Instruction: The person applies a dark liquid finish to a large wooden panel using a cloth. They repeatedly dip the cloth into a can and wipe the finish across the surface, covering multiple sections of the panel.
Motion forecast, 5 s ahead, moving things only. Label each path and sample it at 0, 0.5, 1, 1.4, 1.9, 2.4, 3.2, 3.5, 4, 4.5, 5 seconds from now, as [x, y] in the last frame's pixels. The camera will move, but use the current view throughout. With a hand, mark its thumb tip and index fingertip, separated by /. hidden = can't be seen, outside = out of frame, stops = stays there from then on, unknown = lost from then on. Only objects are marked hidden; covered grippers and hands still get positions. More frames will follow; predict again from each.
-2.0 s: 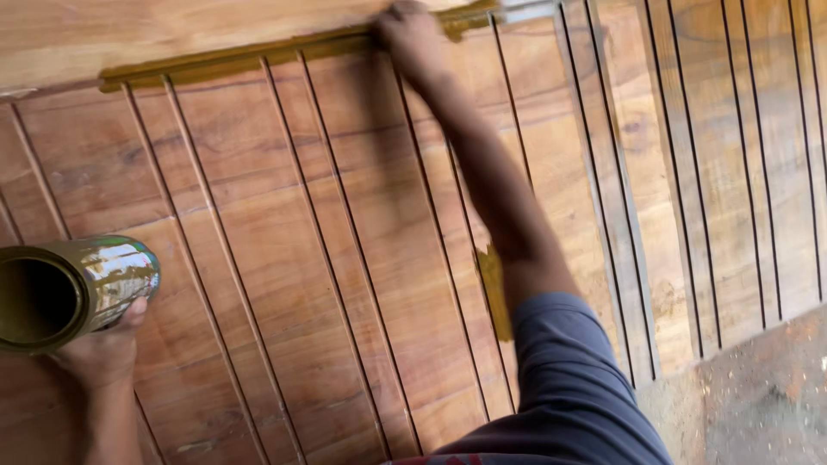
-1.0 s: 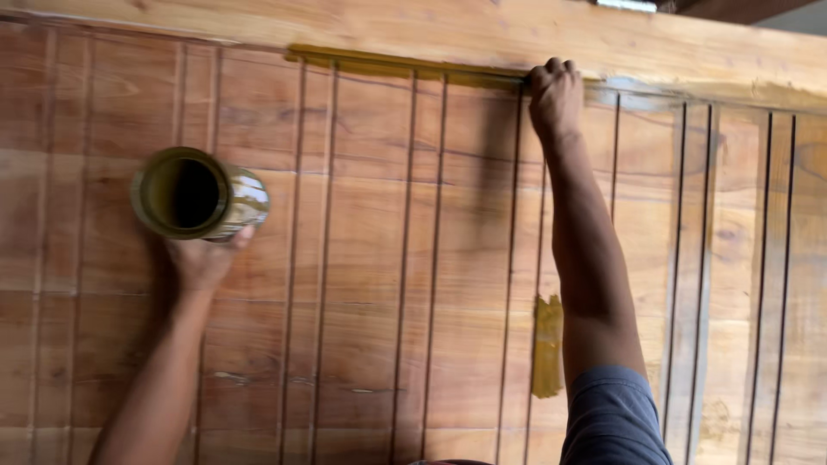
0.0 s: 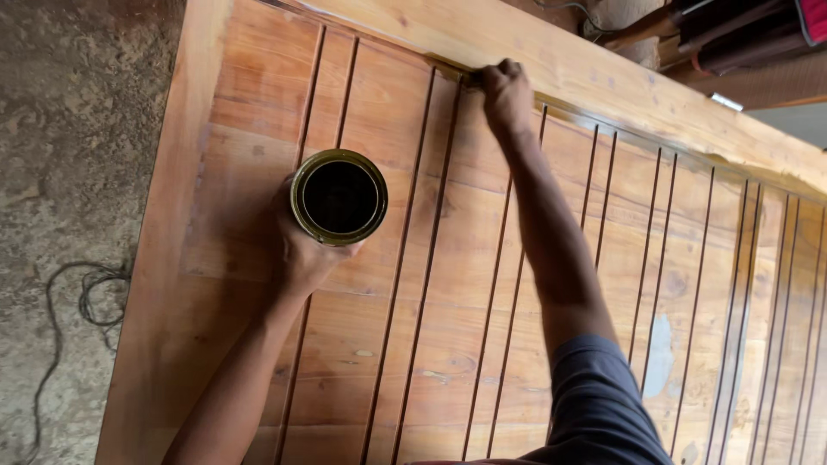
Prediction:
open metal can of wood finish: [339, 198] [332, 192] [330, 205] [334, 203] [335, 196] [329, 190] [347, 197] [348, 199] [464, 238] [625, 265] [727, 275]
small stained cloth: [476, 80] [516, 89] [306, 3] outside [290, 4] [450, 67] [438, 60] [531, 101] [593, 119] [714, 166] [754, 285]
left hand: [363, 226]/[312, 175] [361, 226]/[321, 176] [366, 230]/[313, 177] [367, 232]/[317, 180] [366, 231]/[315, 178] [362, 225]/[299, 178] [357, 236]/[317, 191] [353, 238]/[313, 195] [409, 248]/[371, 216] [546, 265]/[514, 235] [634, 291]/[614, 250]
right hand: [474, 73]/[467, 72] [517, 88]/[510, 89] [315, 15]/[304, 13] outside [260, 1]/[285, 6] [432, 59]/[436, 62] [451, 65]/[447, 67] [521, 90]/[518, 93] [601, 117]/[594, 121] [720, 167]/[717, 171] [774, 281]/[760, 281]

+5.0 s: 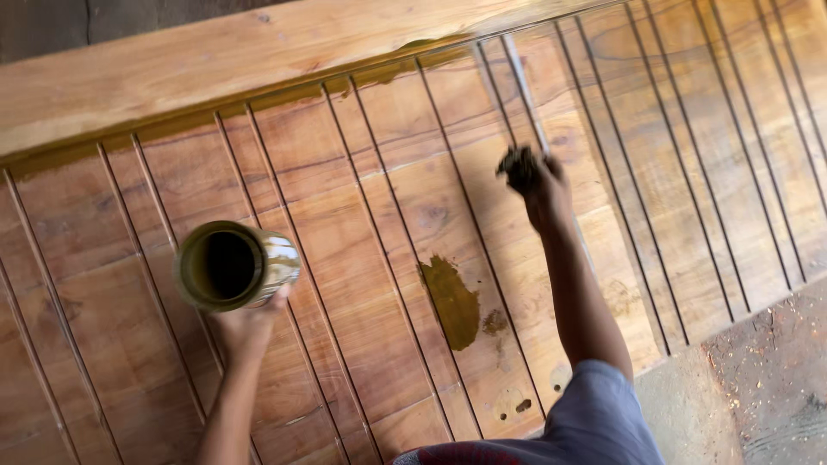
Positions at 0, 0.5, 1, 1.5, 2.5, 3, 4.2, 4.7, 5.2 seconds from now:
open metal can of wood finish: [238, 265] [333, 260] [333, 257] [460, 228] [562, 260] stops
small stained cloth: [519, 168] [570, 379] [622, 429] [663, 324] [629, 325] [662, 301] [622, 274] [603, 251] [627, 356]
left hand: [286, 288]/[239, 257] [365, 274]/[295, 247] [366, 272]/[296, 248] [472, 240]/[416, 220] [581, 347]/[544, 346] [583, 413]/[553, 426] [563, 322]/[543, 315] [566, 322]/[539, 315] [561, 318]/[536, 315]
right hand: [536, 152]/[524, 159] [586, 379]/[583, 363] [644, 434]/[639, 414] [669, 318]/[659, 301] [648, 327]/[647, 319] [668, 302]/[658, 284] [618, 295]/[607, 278] [617, 294]/[598, 274] [631, 351]/[607, 348]

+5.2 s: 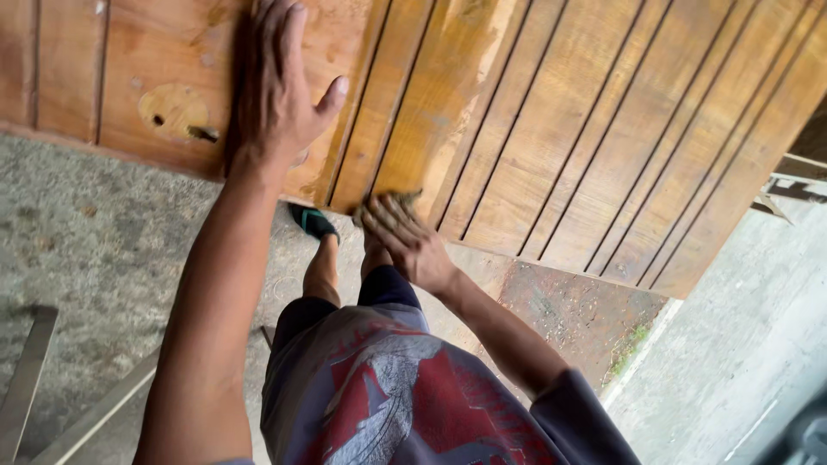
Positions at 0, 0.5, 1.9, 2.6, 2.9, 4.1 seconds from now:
small stained cloth: [388, 209] [415, 220] [419, 213] [481, 63] [462, 126] [507, 12]
left hand: [336, 82]/[290, 16] [331, 84]/[285, 15] [338, 88]/[289, 13] [339, 89]/[291, 15] [340, 86]/[295, 9] [353, 80]/[298, 8]
right hand: [397, 211]/[373, 183] [411, 253]/[394, 226] [404, 266]/[399, 220] [432, 120]/[461, 50] [427, 162]/[455, 92] [492, 29]/outside

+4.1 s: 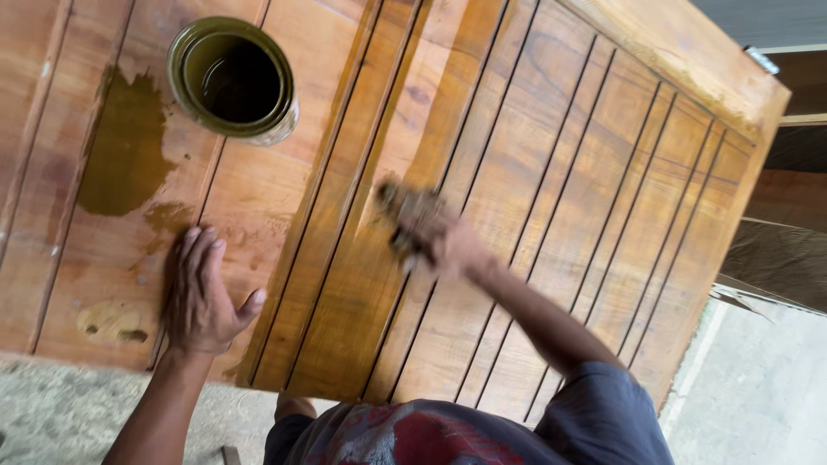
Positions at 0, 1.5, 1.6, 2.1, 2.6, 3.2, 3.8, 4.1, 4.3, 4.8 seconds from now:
small stained cloth: [408, 220] [385, 202] [404, 120] [412, 100] [369, 203] [364, 234] [368, 162] [386, 123] [372, 168] [400, 90]
left hand: [265, 287]/[218, 237] [265, 295]/[217, 245] [264, 294]/[217, 243] [266, 290]/[218, 240] [267, 290]/[219, 240] [267, 293]/[215, 244] [149, 301]/[108, 240] [4, 149]/outside [89, 37]/outside [185, 36]/[216, 31]
right hand: [400, 228]/[394, 175] [361, 242]/[360, 187] [380, 150]/[389, 92] [397, 130]/[394, 56] [376, 256]/[359, 190] [368, 257]/[348, 226] [359, 169]/[369, 161] [370, 141]/[378, 132] [366, 155]/[375, 140] [384, 97]/[395, 86]

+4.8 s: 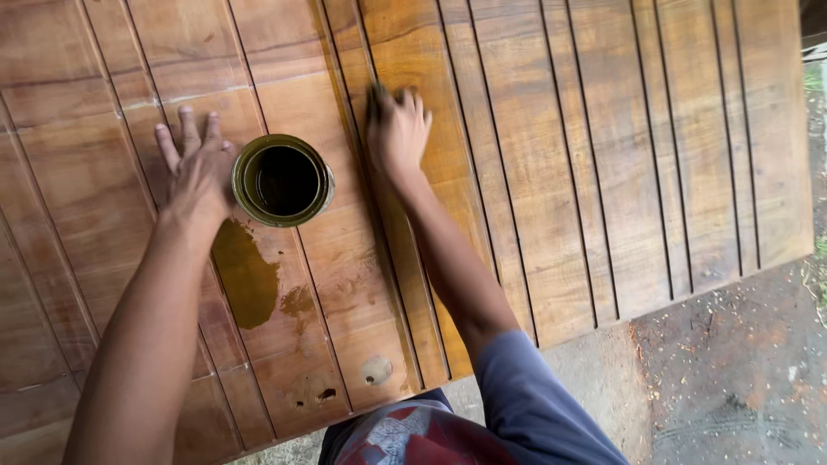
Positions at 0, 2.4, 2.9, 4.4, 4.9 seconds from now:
small stained cloth: [384, 101] [430, 316] [455, 401] [725, 338] [626, 331]
left hand: [220, 175]/[235, 156] [192, 203]/[185, 185] [137, 415]/[91, 390] [329, 402]/[285, 385] [317, 336]/[252, 327]
right hand: [376, 115]/[378, 101] [426, 322]/[433, 315] [454, 409]/[449, 394] [736, 340]/[741, 330] [658, 326]/[650, 312]

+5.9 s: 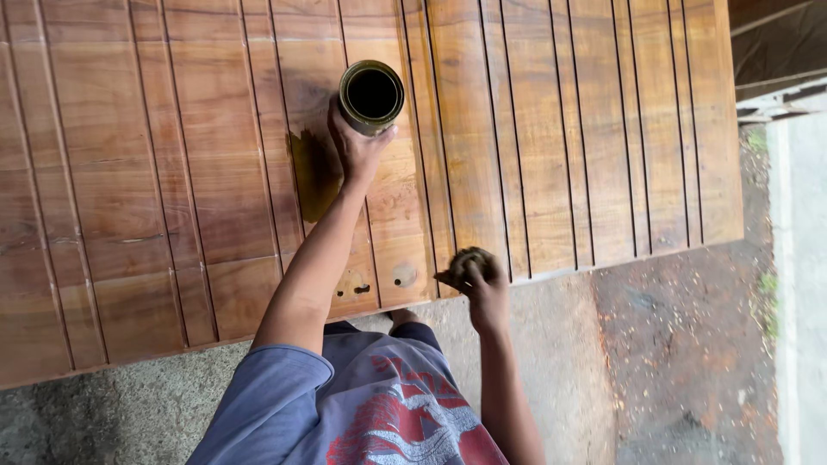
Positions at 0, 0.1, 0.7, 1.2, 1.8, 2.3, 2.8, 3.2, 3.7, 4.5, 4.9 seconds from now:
open metal can of wood finish: [371, 98] [367, 96] [223, 216] [248, 259] [243, 269] [242, 285] [277, 278] [278, 277] [253, 276] [293, 240] [260, 265]
small stained cloth: [469, 267] [439, 260] [397, 236] [399, 231] [383, 235] [371, 251] [298, 270] [307, 262] [315, 253] [318, 220] [279, 234]
left hand: [393, 126]/[333, 97] [389, 125]/[331, 92] [259, 236]/[179, 216] [274, 272]/[194, 262] [269, 288]/[195, 267] [265, 293]/[193, 272] [286, 295]/[241, 259] [288, 296]/[249, 257] [267, 292]/[208, 253] [298, 271]/[253, 222] [283, 285]/[228, 243]
right hand: [469, 261]/[465, 252] [440, 256]/[436, 246] [406, 255]/[398, 234] [408, 230]/[405, 210] [384, 245]/[379, 226] [365, 255]/[365, 241] [306, 281]/[285, 266] [304, 265]/[314, 269] [323, 259]/[317, 244] [318, 244]/[305, 223] [287, 251]/[272, 232]

